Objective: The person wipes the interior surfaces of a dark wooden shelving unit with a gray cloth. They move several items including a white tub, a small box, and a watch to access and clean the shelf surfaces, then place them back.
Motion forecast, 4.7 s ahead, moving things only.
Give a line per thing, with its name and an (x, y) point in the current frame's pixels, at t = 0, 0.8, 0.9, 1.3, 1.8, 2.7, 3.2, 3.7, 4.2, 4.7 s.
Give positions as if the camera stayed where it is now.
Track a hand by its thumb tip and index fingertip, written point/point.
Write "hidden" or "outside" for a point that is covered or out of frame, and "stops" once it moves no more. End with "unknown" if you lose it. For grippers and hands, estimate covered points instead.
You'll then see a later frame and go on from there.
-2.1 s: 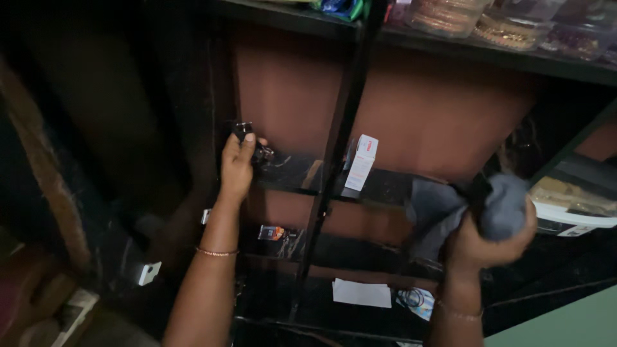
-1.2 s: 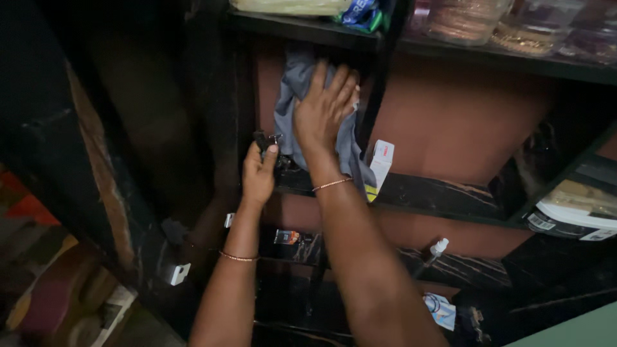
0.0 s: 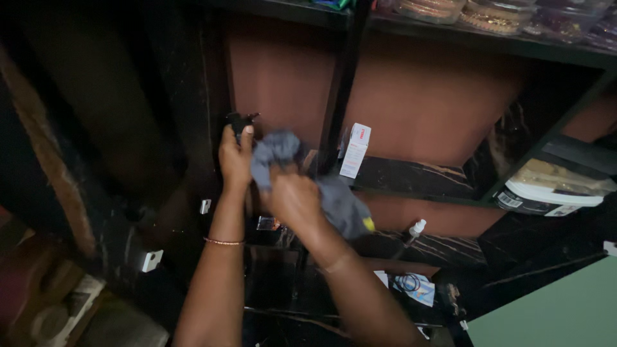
gray cloth: (308, 183) (447, 168) (429, 168) (424, 170) stops
dark wristwatch: (241, 122) (286, 147) (289, 148) (274, 143) stops
left hand: (250, 128)/(244, 126) (278, 158)/(275, 137) (286, 156)/(275, 134) (298, 149)/(276, 117) (301, 150)/(275, 117) outside outside outside outside outside
right hand: (268, 193)/(278, 174) (454, 162)/(473, 144) (432, 158)/(452, 135) (419, 156)/(438, 133) stops

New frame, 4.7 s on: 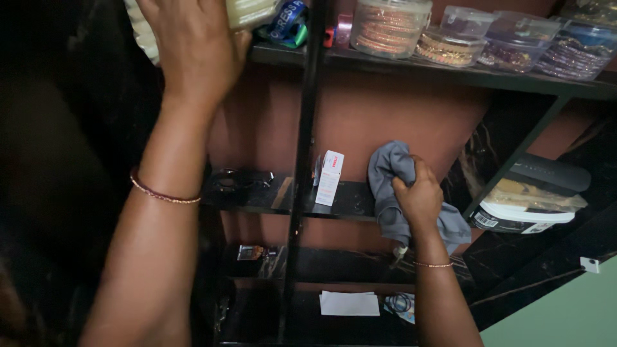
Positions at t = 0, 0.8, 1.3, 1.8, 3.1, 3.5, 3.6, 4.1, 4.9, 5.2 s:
plastic packet of cream candles: (217, 17) (208, 89) (241, 165) (250, 177) stops
ID card with blue-green lanyard: (287, 24) (287, 24) (287, 24) (287, 24) (287, 24) (287, 24) (287, 24) (274, 36) (268, 52) (272, 57)
left hand: (235, 33)/outside (247, 105)/(203, 103) (255, 184)/(250, 162) (269, 193)/(268, 163) (254, 10)/(243, 21) unknown

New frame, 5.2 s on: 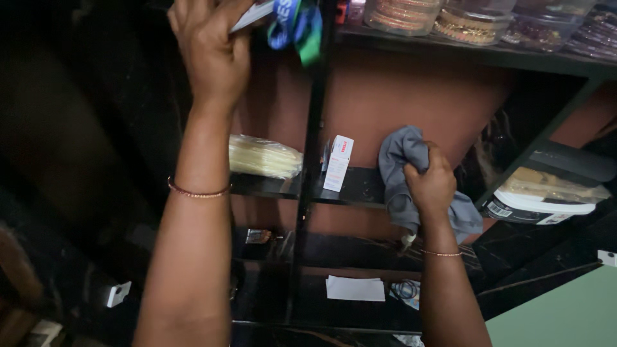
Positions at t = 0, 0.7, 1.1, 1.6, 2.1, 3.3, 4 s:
ID card with blue-green lanyard: (281, 19) (255, 115) (265, 138) (270, 144) (267, 144) (277, 153) (280, 154)
pink powder puff: hidden (224, 115) (233, 132) (234, 140) stops
left hand: (239, 22)/outside (237, 138)/(242, 109) (242, 158)/(256, 130) (268, 169)/(253, 137) (268, 166)/(237, 137) (263, 171)/(263, 144) (275, 164)/(264, 149)

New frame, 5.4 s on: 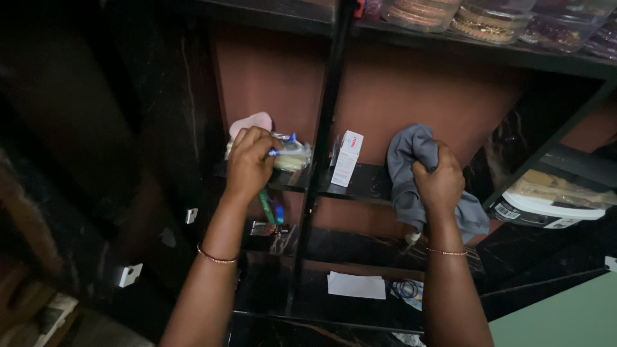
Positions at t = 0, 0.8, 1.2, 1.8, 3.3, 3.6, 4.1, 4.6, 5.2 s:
ID card with blue-green lanyard: (285, 147) (288, 156) (284, 158) (274, 121) (284, 165) (286, 168) (282, 152) (274, 154) (283, 151)
left hand: (274, 157)/(278, 147) (279, 170)/(271, 138) (278, 169)/(275, 152) (265, 135)/(254, 116) (273, 173)/(261, 145) (274, 176)/(268, 161) (274, 159)/(268, 151) (265, 154)/(263, 146) (279, 166)/(274, 146)

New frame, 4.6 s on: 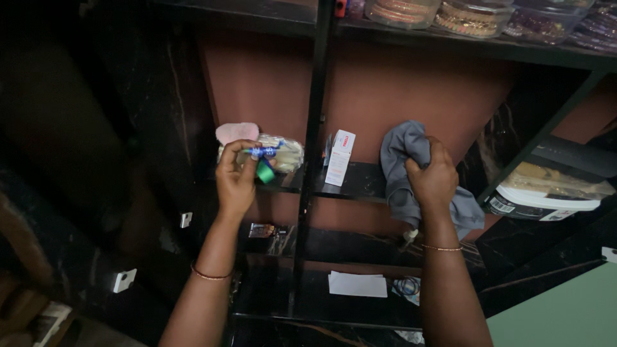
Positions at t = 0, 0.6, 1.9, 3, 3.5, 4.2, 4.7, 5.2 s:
gray cloth: (412, 175) (411, 176) (417, 181) hidden hidden (301, 39) (297, 48) (293, 59)
ID card with blue-green lanyard: (266, 154) (275, 151) (291, 159) stops
left hand: (257, 155)/(255, 147) (272, 166)/(266, 146) (267, 176)/(279, 156) (273, 178)/(276, 157) stops
right hand: (412, 160)/(427, 139) (411, 159)/(427, 138) (418, 171)/(441, 150) unknown

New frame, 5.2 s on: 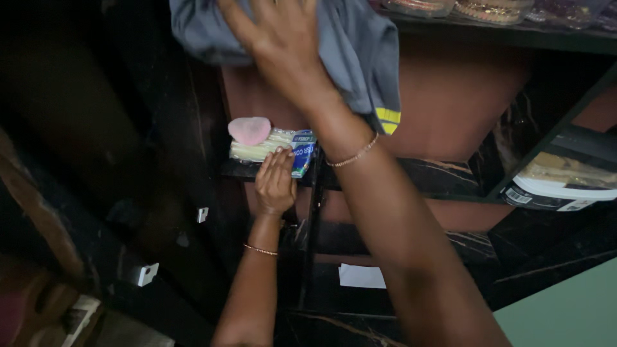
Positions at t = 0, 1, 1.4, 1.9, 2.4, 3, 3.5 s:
gray cloth: (313, 50) (299, 113) (300, 114) (297, 112) (300, 111) (458, 127) (420, 147)
plastic packet of cream candles: (263, 147) hidden hidden hidden hidden (279, 149) (280, 146)
ID card with blue-green lanyard: (303, 153) (230, 66) outside outside outside stops
pink powder puff: (249, 130) hidden hidden hidden hidden (237, 129) (234, 133)
left hand: (288, 170)/(289, 151) (245, 92)/(220, 75) (213, 8)/outside (284, 14)/outside (257, 115)/(234, 89) (284, 173)/(277, 130) (278, 168)/(275, 130)
right hand: (254, 23)/outside (296, 124)/(300, 123) (295, 124)/(298, 122) (293, 122)/(295, 120) (307, 120)/(309, 113) (433, 133)/(475, 117) (423, 161)/(433, 130)

